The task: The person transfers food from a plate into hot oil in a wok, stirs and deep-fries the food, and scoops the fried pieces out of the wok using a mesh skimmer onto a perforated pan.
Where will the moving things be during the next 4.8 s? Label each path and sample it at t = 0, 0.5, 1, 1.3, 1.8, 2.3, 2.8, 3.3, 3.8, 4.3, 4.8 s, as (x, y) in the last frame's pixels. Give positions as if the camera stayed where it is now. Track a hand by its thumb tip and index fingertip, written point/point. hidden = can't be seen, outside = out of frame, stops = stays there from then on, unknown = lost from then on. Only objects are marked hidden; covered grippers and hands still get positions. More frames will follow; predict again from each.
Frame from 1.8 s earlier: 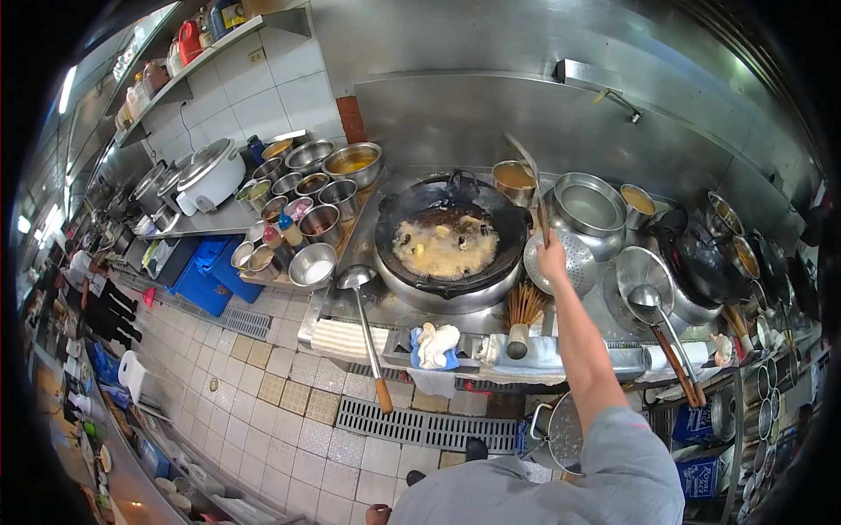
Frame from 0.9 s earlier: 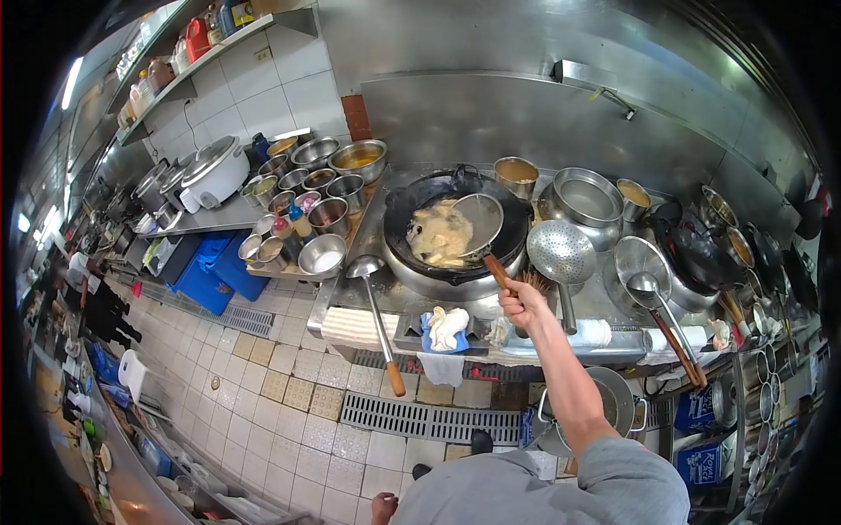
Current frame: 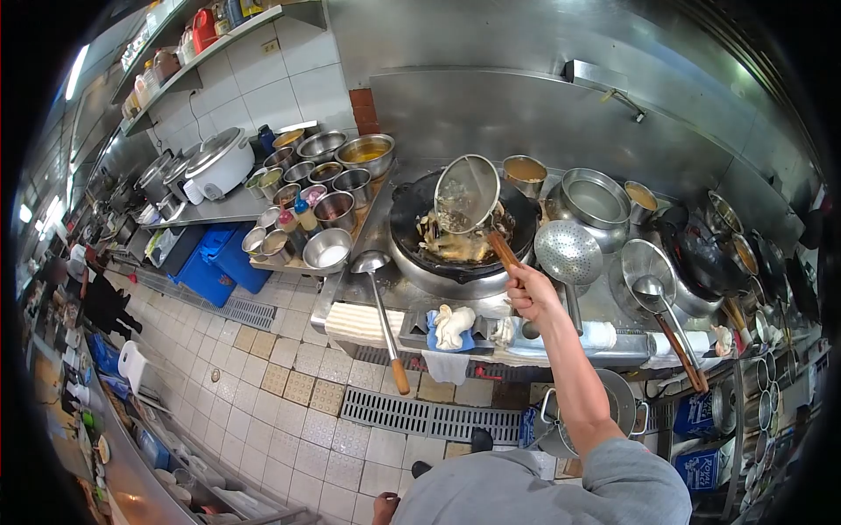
mesh skimmer with wooden handle: (469, 197) (536, 164) (519, 191) (491, 213) (446, 198) (462, 190) (531, 146) (521, 181) (470, 212) (437, 184) (511, 154)
fried food pieces: (453, 238) (467, 221) (467, 221) (460, 220) (434, 227) (448, 233) (465, 227) (465, 227) (437, 229) (436, 233) (463, 227)
left hand: (391, 500)/(389, 497) (399, 493)/(395, 490) (407, 464)/(404, 462) (406, 469)/(404, 465) (400, 500)/(397, 497) (400, 489)/(396, 485) (403, 489)/(399, 485) (400, 492)/(396, 489) (399, 498)/(394, 496) (395, 499)/(393, 496) (394, 491)/(390, 488)
right hand: (512, 266)/(514, 270) (556, 222)/(563, 211) (545, 265)/(543, 259) (515, 271)/(517, 277) (487, 267)/(489, 266) (504, 263)/(506, 261) (546, 221)/(553, 206) (557, 259)/(560, 246) (500, 264)/(501, 271) (492, 260)/(493, 257) (539, 229)/(539, 225)

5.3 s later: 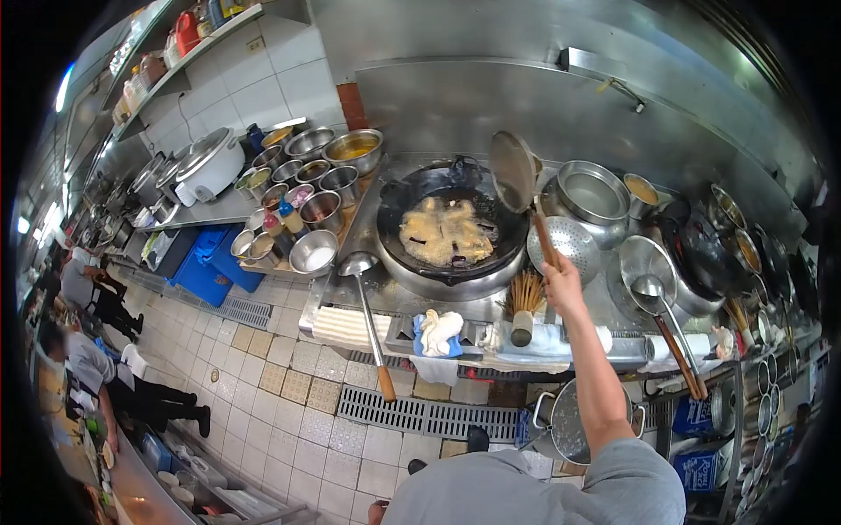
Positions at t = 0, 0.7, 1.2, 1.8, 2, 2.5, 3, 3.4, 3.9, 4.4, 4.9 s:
mesh skimmer with wooden handle: (515, 173) (454, 215) (457, 189) (506, 202) (493, 218) (485, 204) (493, 191) (516, 170) (538, 150) (478, 203) (426, 214)
fried food pieces: (445, 232) (421, 231) (442, 230) (442, 230) (442, 230) (442, 230) (442, 230) (442, 230) (442, 230) (442, 230) (405, 229)
right hand: (544, 265)/(549, 249) (478, 288)/(480, 288) (498, 284)/(499, 271) (522, 284)/(524, 276) (511, 291)/(512, 293) (519, 289)/(518, 289) (531, 273)/(531, 273) (553, 249)/(550, 257) (565, 243)/(573, 227) (511, 269)/(510, 271) (486, 287)/(483, 287)

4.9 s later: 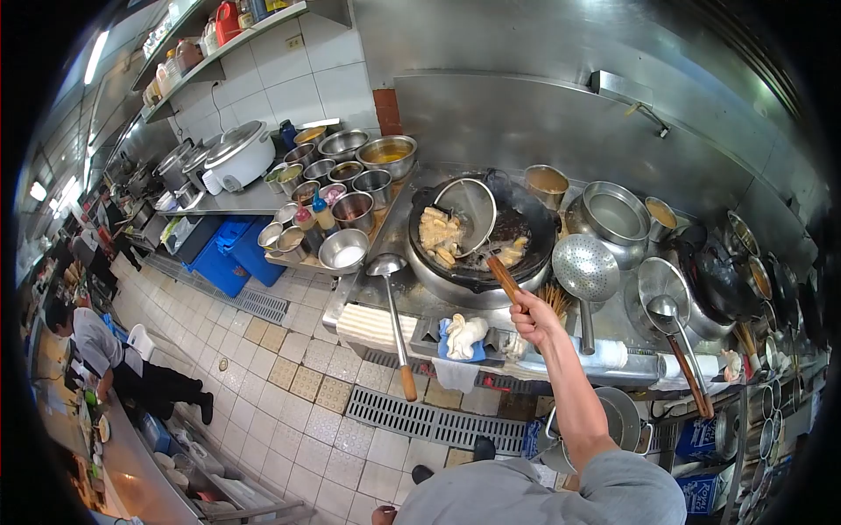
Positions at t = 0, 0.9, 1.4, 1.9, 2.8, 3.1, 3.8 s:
mesh skimmer with wooden handle: (467, 219) (483, 200) (563, 180) (536, 209) (457, 211) (470, 199) (531, 173)
fried food pieces: (442, 234) (473, 246) (483, 240) (483, 240) (464, 249) (493, 238) (493, 238)
left hand: (391, 508)/(389, 505) (395, 498)/(393, 494) (399, 500)/(398, 498) (402, 495)/(399, 490) (399, 509)/(396, 506) (399, 503)/(396, 498) (395, 510)/(392, 507)
right hand: (518, 292)/(515, 293) (541, 290)/(539, 275) (581, 248)/(589, 233) (564, 283)/(565, 272) (513, 281)/(512, 273) (531, 282)/(530, 266) (551, 256)/(553, 248)

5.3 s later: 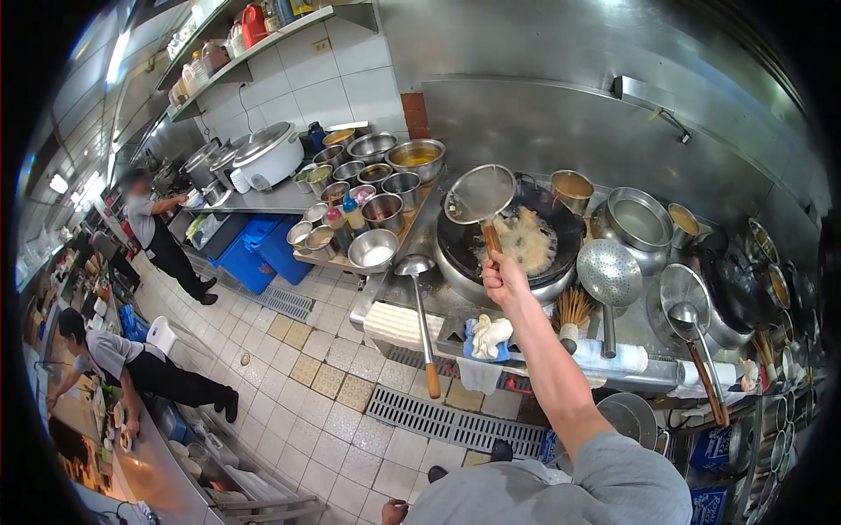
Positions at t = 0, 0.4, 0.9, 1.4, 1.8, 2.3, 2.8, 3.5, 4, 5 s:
mesh skimmer with wooden handle: (481, 196) (466, 175) (584, 184) (565, 216) (523, 238) (489, 207) (522, 198) (596, 171) (587, 189) (530, 235)
fried food pieces: (523, 241) (523, 241) (523, 241) (523, 241) (497, 238) (481, 232) (508, 244) (508, 244) (508, 244) (486, 237)
right hand: (492, 253)/(493, 256) (490, 247)/(492, 244) (598, 241)/(606, 224) (588, 290)/(589, 282) (548, 292)/(548, 297) (545, 282)/(542, 272) (578, 285)/(576, 269) (618, 246)/(619, 236) (621, 273)/(622, 259) (566, 290)/(562, 294)

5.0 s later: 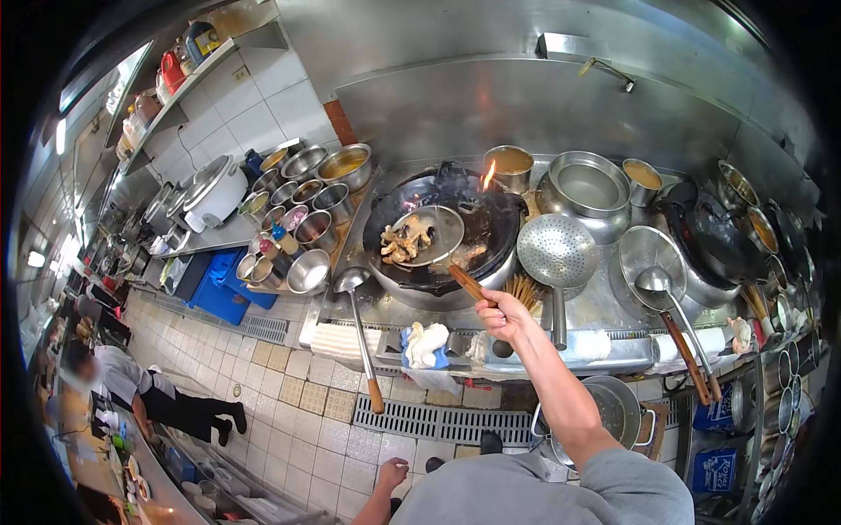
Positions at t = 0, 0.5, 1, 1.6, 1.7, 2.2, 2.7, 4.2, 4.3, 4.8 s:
mesh skimmer with wooden handle: (431, 238) (518, 213) (581, 200) (449, 234) (433, 245) (398, 248) (431, 244) (475, 195) (458, 202) (390, 231)
fried food pieces: (406, 241) (495, 212) (545, 259) stops
left hand: (408, 468)/(407, 465) (394, 491)/(394, 488) (386, 486)/(387, 482) (392, 499)/(391, 497) (392, 504)/(391, 500) (386, 505)/(384, 503) (384, 491)/(383, 488) (390, 494)/(391, 491) (389, 495)/(390, 493) (388, 511)/(385, 506)
right hand: (483, 290)/(480, 296) (574, 334)/(572, 332) (591, 332)/(605, 309) (499, 299)/(499, 298) (485, 301)/(485, 301) (463, 298)/(465, 311) (468, 298)/(462, 309) (520, 281)/(521, 265) (504, 279)/(504, 268) (457, 304)/(457, 300)

